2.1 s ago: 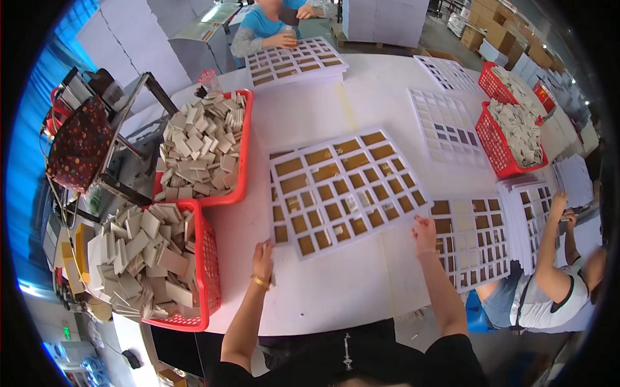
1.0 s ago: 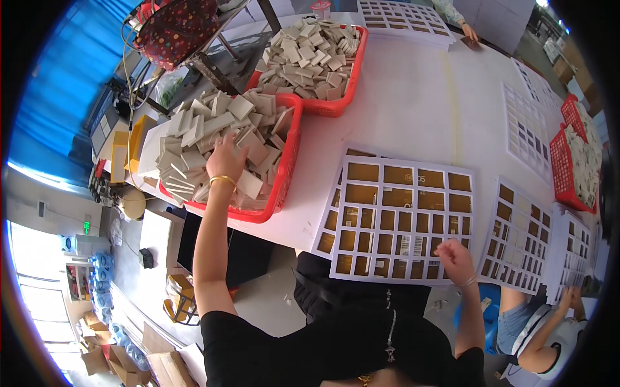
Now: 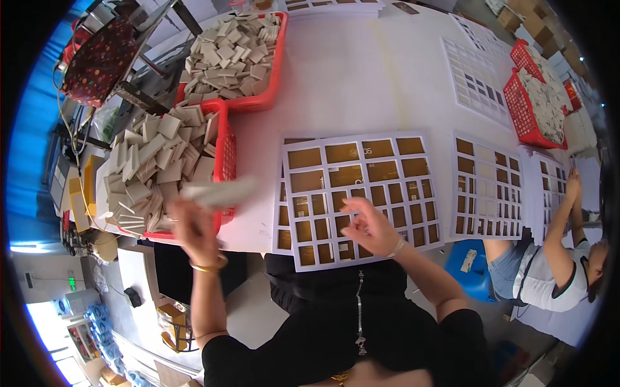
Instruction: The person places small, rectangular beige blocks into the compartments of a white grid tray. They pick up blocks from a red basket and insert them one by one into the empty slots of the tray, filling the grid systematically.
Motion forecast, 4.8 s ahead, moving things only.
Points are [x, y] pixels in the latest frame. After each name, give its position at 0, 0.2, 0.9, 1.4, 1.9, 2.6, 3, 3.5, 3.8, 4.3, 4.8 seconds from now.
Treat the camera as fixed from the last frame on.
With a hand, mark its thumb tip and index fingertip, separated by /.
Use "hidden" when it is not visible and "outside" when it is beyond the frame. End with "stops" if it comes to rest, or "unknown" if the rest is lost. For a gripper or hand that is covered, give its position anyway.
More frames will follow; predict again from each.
large beige block: [219, 194] [326, 211] [342, 153] stops
large beige block: [213, 190] [304, 201] [312, 202] [326, 196] [346, 176] stops
small beige block: hidden [289, 226] hidden hidden [305, 235] [307, 222] [309, 204] [337, 200] stops
small beige block: hidden hidden hidden hidden [309, 245] [316, 245] [322, 220] [362, 197] stops
left hand: [207, 210]/[201, 208] [306, 216]/[299, 213] [305, 219]/[306, 208] [317, 209]/[318, 200] [298, 204]/[307, 205] [299, 203]/[307, 204] [301, 199]/[307, 193] [337, 196]/[336, 192] [337, 194]/[338, 189] [332, 202]/[338, 199] [250, 82]/[240, 71]
right hand: [346, 228]/[348, 211] [337, 218]/[338, 205] [352, 150]/[353, 142] [339, 185]/[338, 171] [356, 170]/[353, 165] [359, 184]/[357, 175] [335, 235]/[328, 220] [370, 192]/[367, 187] [364, 193]/[360, 189] [363, 202]/[362, 202] [366, 215]/[359, 207]

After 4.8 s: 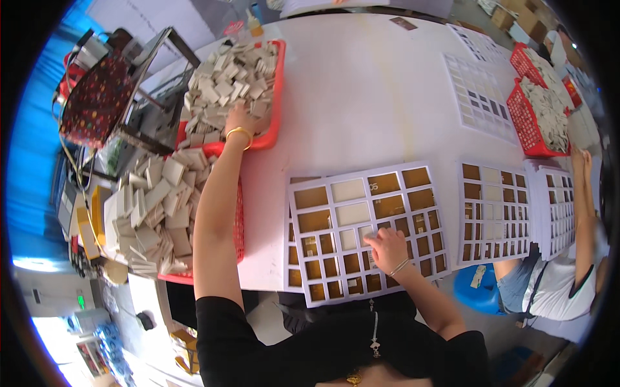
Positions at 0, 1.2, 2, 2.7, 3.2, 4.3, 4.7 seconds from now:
small beige block: hidden [345, 250] [352, 259] [486, 237] stops
small beige block: hidden [364, 250] [367, 257] [496, 237] stops
left hand: [253, 116]/[243, 105] [351, 259]/[347, 253] [350, 255]/[352, 250] [322, 254]/[329, 242] [304, 271]/[298, 260] [336, 257]/[336, 246] [195, 236]/[195, 225]
right hand: [374, 249]/[368, 242] [373, 249]/[373, 243] [371, 256]/[369, 253] [397, 248]/[396, 235] [445, 234]/[449, 231] [484, 216]/[495, 207] [448, 206]/[454, 191]

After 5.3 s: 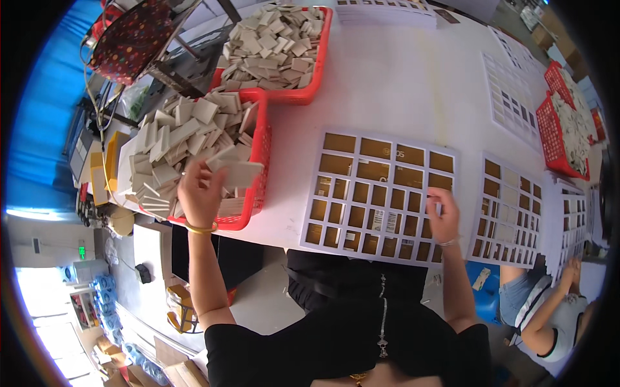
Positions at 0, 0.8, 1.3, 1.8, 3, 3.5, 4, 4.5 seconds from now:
large beige block: [223, 160] [361, 191] [372, 170] [373, 170] [370, 176] stops
large beige block: [240, 174] [420, 184] [430, 176] [409, 149] [371, 153] stops
left hand: [225, 174]/[214, 165] [349, 185]/[349, 171] [359, 167]/[357, 157] [368, 180]/[378, 166] [377, 209]/[384, 187] [311, 69]/[311, 63] [271, 80]/[271, 76] [257, 47]/[253, 41]
right hand: [429, 200]/[431, 191] [431, 194]/[433, 180] [441, 187]/[445, 174] [420, 157]/[422, 145] [378, 160]/[378, 154] [380, 172]/[375, 159] stops

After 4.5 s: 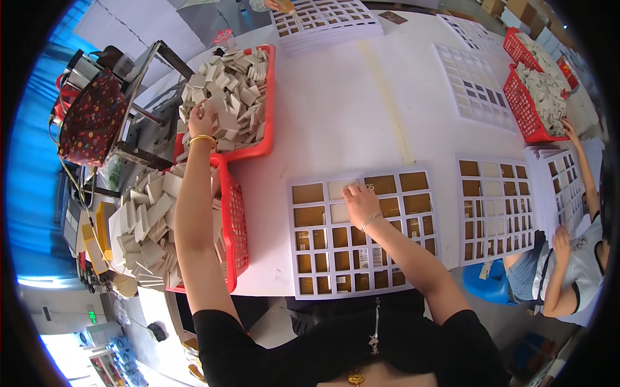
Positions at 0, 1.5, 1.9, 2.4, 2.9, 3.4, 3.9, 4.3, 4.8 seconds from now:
small beige block: [217, 104] [342, 226] [360, 233] stops
small beige block: [217, 106] [339, 229] [313, 240] [329, 239] [335, 237] stops
small beige block: [215, 108] [337, 233] [315, 245] [328, 247] [332, 249] [313, 248] [316, 244] [325, 244] [325, 245]
small beige block: [215, 110] [337, 236] [317, 250] [329, 253] [332, 253] [314, 251] [316, 248] [332, 245] [334, 257]
left hand: [210, 105]/[206, 98] [324, 216]/[334, 212] [308, 237]/[312, 235] [324, 235]/[325, 231] [327, 237]/[329, 232] [300, 238]/[304, 235] [303, 240]/[307, 235] [316, 240]/[317, 234] [314, 243]/[317, 235]
right hand: [352, 203]/[347, 193] [352, 230]/[354, 224] [365, 228]/[364, 224] [367, 230]/[362, 225] [353, 237]/[353, 228] [343, 236]/[342, 229] [343, 236]/[342, 232] [332, 253]/[332, 243] [342, 256]/[345, 250]

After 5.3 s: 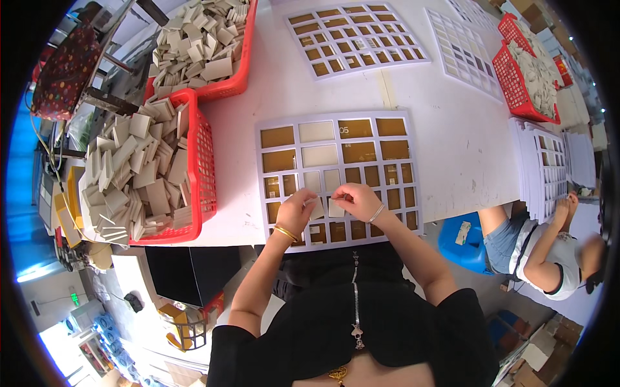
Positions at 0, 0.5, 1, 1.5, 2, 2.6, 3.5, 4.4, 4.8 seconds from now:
white grid tray: [337, 179] [337, 179] [338, 180] [424, 166] [473, 168] [476, 166] [487, 174] stops
white grid tray: [356, 39] [356, 39] [356, 39] [356, 39] [359, 38] [336, 94] [325, 155] [335, 171] [335, 171]
small beige block: [315, 208] [316, 209] [480, 192] stops
small beige block: [336, 207] [335, 207] [490, 189] stops
left hand: [314, 205]/[313, 197] [308, 218]/[314, 211] [267, 214]/[251, 198] [361, 194]/[356, 174] [317, 96]/[302, 62] [289, 176]/[279, 145] [263, 232]/[255, 200] [185, 186]/[176, 179] [151, 191]/[141, 187]
right hand: [337, 203]/[336, 197] [341, 211]/[341, 211] [409, 186]/[423, 171] [489, 174]/[497, 172] [469, 189]/[480, 179] [447, 166]/[457, 154] [444, 157]/[453, 137] [430, 153]/[441, 136] [432, 162]/[442, 146]

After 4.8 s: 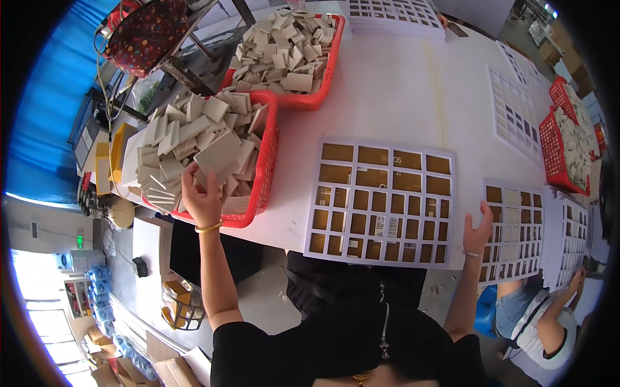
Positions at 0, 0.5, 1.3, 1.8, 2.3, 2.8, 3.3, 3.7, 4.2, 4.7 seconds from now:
large beige block: [217, 169] [370, 222] [365, 177] [373, 177] stops
large beige block: [218, 153] [386, 212] [422, 155] [393, 154] [371, 154] stops
small beige block: hidden hidden hidden hidden hidden hidden hidden [284, 56] [367, 166] [356, 199]
small beige block: hidden hidden hidden hidden hidden hidden hidden [288, 54] [375, 162] [386, 196]
left hand: [212, 172]/[202, 165] [360, 217]/[361, 205] [350, 174]/[350, 166] [359, 189]/[368, 183] [356, 196]/[367, 191] [337, 89]/[341, 81] [306, 84]/[304, 71] [288, 60]/[279, 55] [368, 167]/[370, 154] [350, 192]/[348, 187]
right hand: [469, 214]/[481, 201] [392, 211]/[394, 200] [428, 163]/[429, 160] [400, 158]/[402, 153] [378, 156]/[376, 154] [370, 175]/[374, 164] [366, 179]/[370, 163] [367, 178]/[370, 166] [379, 175]/[384, 156] [387, 197]/[393, 188]

